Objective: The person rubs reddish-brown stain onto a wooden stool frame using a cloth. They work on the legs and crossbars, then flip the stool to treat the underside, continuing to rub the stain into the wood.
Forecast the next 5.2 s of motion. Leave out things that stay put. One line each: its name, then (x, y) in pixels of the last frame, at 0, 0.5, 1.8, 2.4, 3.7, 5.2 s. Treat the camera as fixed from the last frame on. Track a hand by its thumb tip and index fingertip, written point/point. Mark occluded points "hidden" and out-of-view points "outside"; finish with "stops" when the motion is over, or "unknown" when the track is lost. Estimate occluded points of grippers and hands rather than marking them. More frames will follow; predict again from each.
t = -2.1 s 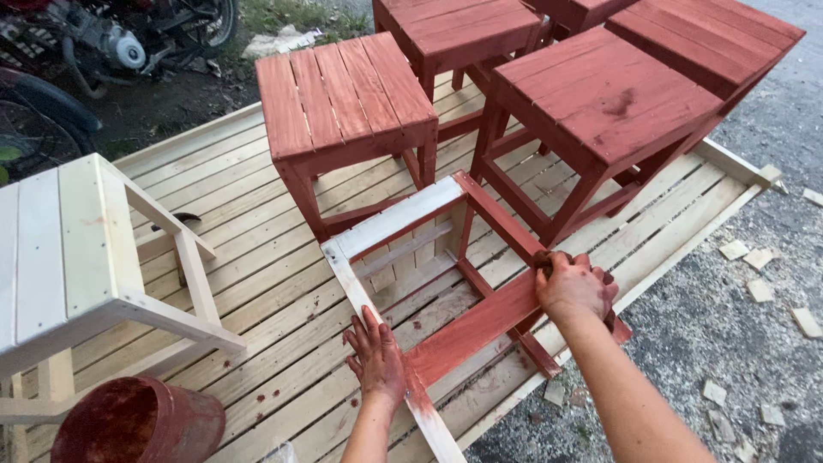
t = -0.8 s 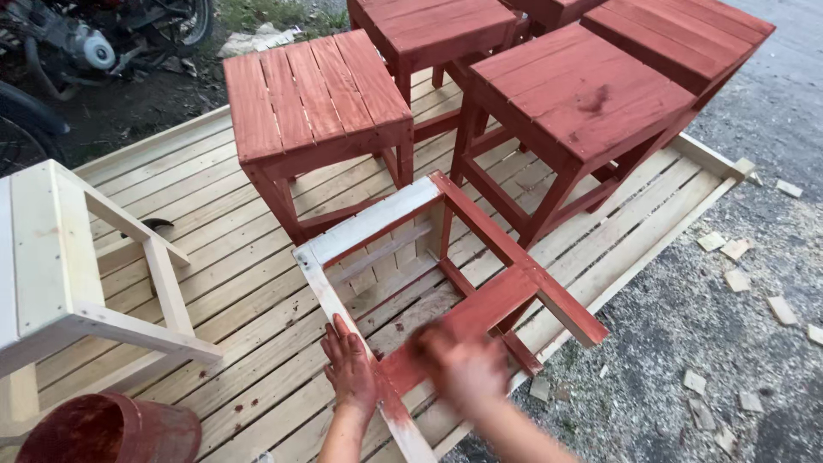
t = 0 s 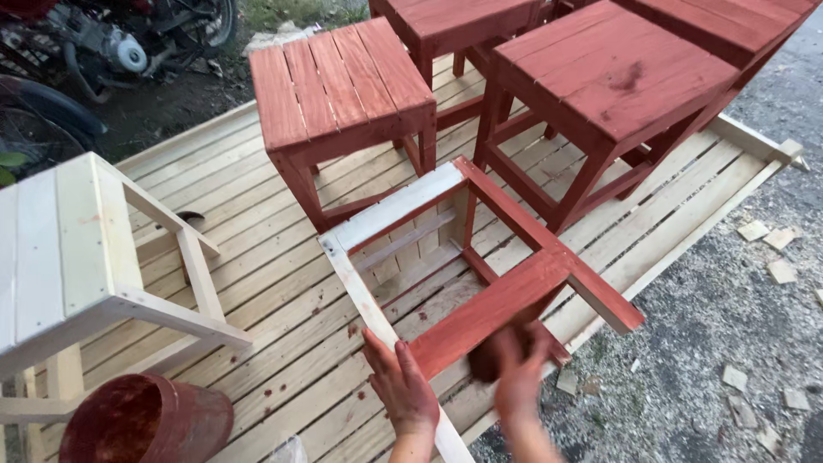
stain-soaked brown cloth: (495, 356) (535, 316) (517, 322) (521, 313) (458, 403) (466, 361)
left hand: (400, 346)/(365, 332) (406, 344)/(363, 332) (392, 341)/(355, 330) (392, 337)/(352, 329) (390, 333)/(362, 320) (405, 333)/(378, 321)
right hand: (502, 333)/(527, 318) (566, 284)/(575, 276) (562, 280)/(552, 276) (568, 276)/(561, 273) (437, 382)/(430, 369) (450, 358)/(452, 386)

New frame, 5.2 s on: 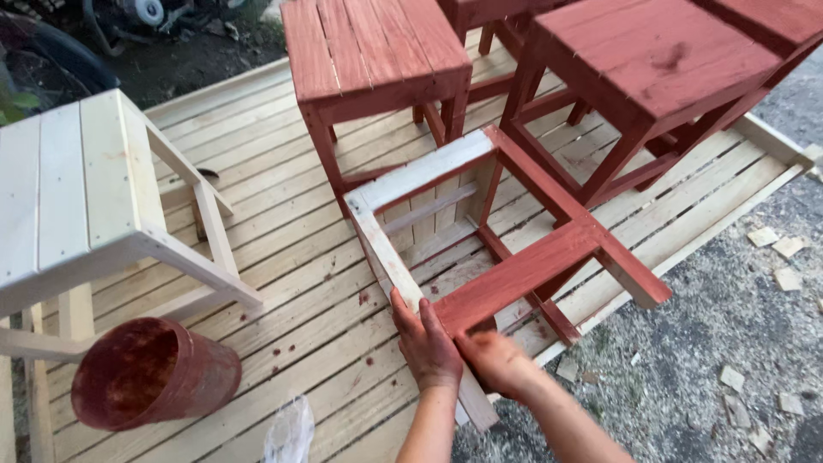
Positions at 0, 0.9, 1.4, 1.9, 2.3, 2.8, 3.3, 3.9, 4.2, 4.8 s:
stain-soaked brown cloth: (478, 337) (494, 361) (503, 377) (488, 356) (475, 385) (467, 365) (498, 430) (541, 324) (544, 325) (527, 293)
partly stained wooden stool: (476, 251) (475, 251) (476, 250) (471, 252) (472, 249) (471, 250) (465, 249) (457, 252) (457, 252) (445, 259)
left hand: (422, 302)/(394, 290) (423, 301)/(396, 289) (421, 299)/(395, 287) (417, 298)/(394, 286) (412, 296)/(391, 284) (414, 296)/(389, 285) (408, 293)/(382, 283) (534, 336)/(559, 331) (562, 325)/(557, 306) (537, 259)/(542, 250)
right hand: (464, 332)/(463, 361) (459, 334)/(466, 356) (491, 329)/(481, 349) (484, 301)/(474, 330) (481, 374)/(474, 389) (459, 367)/(452, 363) (518, 427)/(504, 424) (548, 352)/(539, 353) (642, 286)/(621, 271) (552, 249)/(567, 228)

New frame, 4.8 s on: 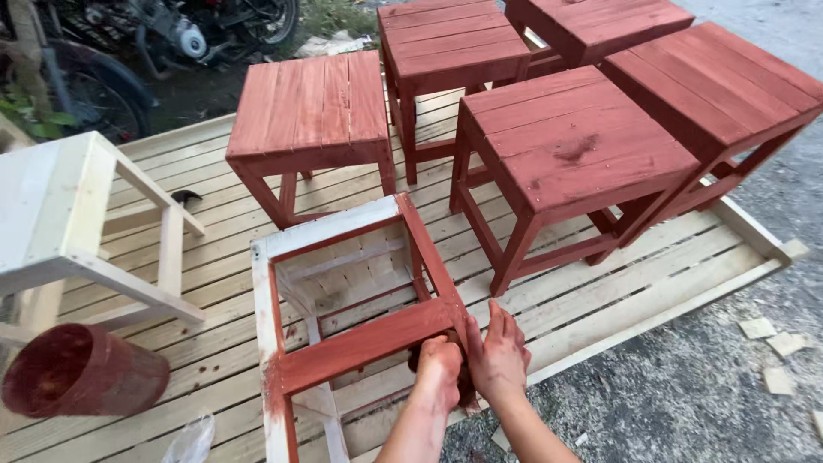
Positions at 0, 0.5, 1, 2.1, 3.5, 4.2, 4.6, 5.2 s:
stain-soaked brown cloth: (444, 360) (432, 402) (443, 356) (484, 415) (443, 360) (443, 356) (460, 386) (441, 352)
left hand: (458, 327)/(468, 318) (427, 370)/(436, 361) (456, 367)/(462, 340) (461, 400)/(476, 381) (418, 328)/(434, 329) (467, 359)/(475, 367) (476, 355)/(484, 376) (413, 303)/(432, 306)
right hand: (470, 320)/(496, 300) (468, 318)/(486, 303) (483, 308)/(493, 298) (484, 300)/(494, 289) (475, 311)/(487, 303) (476, 306)/(485, 299) (481, 297)/(483, 293) (472, 293)/(482, 287)

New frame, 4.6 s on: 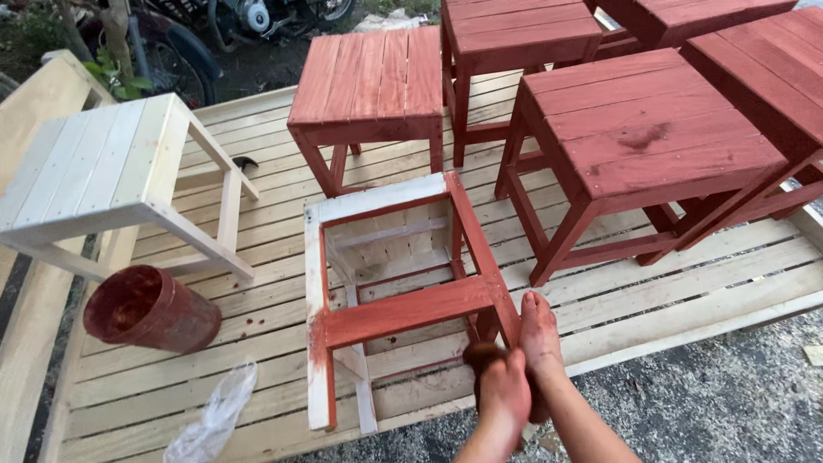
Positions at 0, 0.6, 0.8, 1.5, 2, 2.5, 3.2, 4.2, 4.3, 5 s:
stain-soaked brown cloth: (495, 373) (480, 337) (412, 351) (383, 352) (456, 330) (519, 399) (469, 360) (458, 379) (449, 391) (390, 420)
left hand: (515, 345)/(520, 366) (456, 285)/(474, 291) (386, 305)/(401, 311) (412, 306)/(424, 318) (499, 310)/(492, 320) (541, 411)/(538, 413) (416, 318)/(411, 309) (382, 319)/(378, 328) (335, 314)/(330, 316) (336, 326)/(330, 320)
right hand: (527, 287)/(528, 284) (519, 282)/(529, 278) (519, 277)/(530, 274) (519, 281)/(515, 284) (509, 280)/(511, 279) (518, 279)/(520, 265) (516, 321)/(488, 302) (475, 371)/(459, 360) (456, 366)/(453, 348) (396, 448)/(385, 395)

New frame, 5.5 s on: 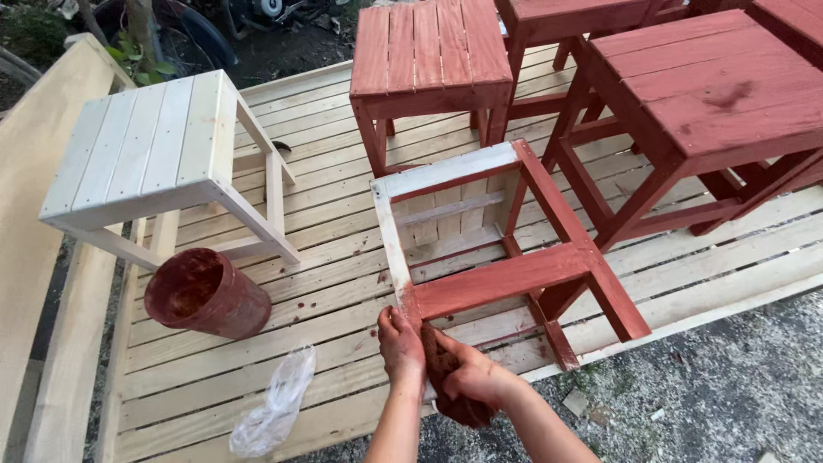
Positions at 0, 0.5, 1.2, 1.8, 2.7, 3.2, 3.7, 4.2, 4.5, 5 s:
stain-soaked brown cloth: (453, 379) (487, 401) (450, 386) (454, 378) (551, 311) (596, 369) (643, 294) (568, 256) (523, 196) (515, 183)
left hand: (393, 301)/(388, 297) (394, 303)/(388, 304) (396, 304)/(389, 300) (398, 311)/(393, 313) (388, 312)/(383, 316) (397, 311)/(387, 313) (393, 287)/(375, 286) (364, 242)/(360, 250) (357, 242)/(355, 252) (356, 249)/(353, 259)
right hand: (452, 391)/(427, 332) (486, 401)/(467, 355) (459, 382)/(433, 368) (435, 352)/(422, 338) (587, 280)/(568, 264) (638, 355)/(620, 332) (637, 274)/(659, 240) (568, 250)/(568, 230) (521, 192)/(528, 174) (515, 189)/(520, 168)

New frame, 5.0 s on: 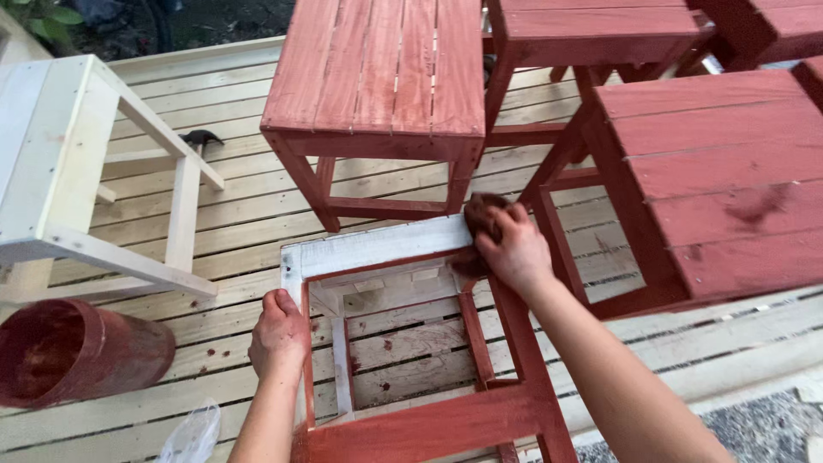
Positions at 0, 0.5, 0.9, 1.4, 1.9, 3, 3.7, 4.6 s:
stain-soaked brown cloth: (482, 229) (544, 355) (482, 409) (430, 399) (583, 404) (497, 211) outside (473, 220)
partly stained wooden stool: (405, 354) (418, 338) (424, 341) (424, 342) (427, 344) (414, 355) (420, 334) (418, 332)
left hand: (282, 293)/(281, 297) (296, 278)/(297, 285) (313, 273)/(313, 282) (312, 279)/(309, 288) (315, 280)/(313, 288) (296, 295)/(293, 300) (305, 274)/(302, 282) (303, 275)/(307, 292)
right hand: (481, 237)/(490, 210) (546, 385)/(549, 345) (467, 438)/(463, 407) (418, 438)/(412, 404) (615, 335)/(642, 306) (481, 222)/(506, 194) outside/(634, 458) (465, 242)/(464, 210)

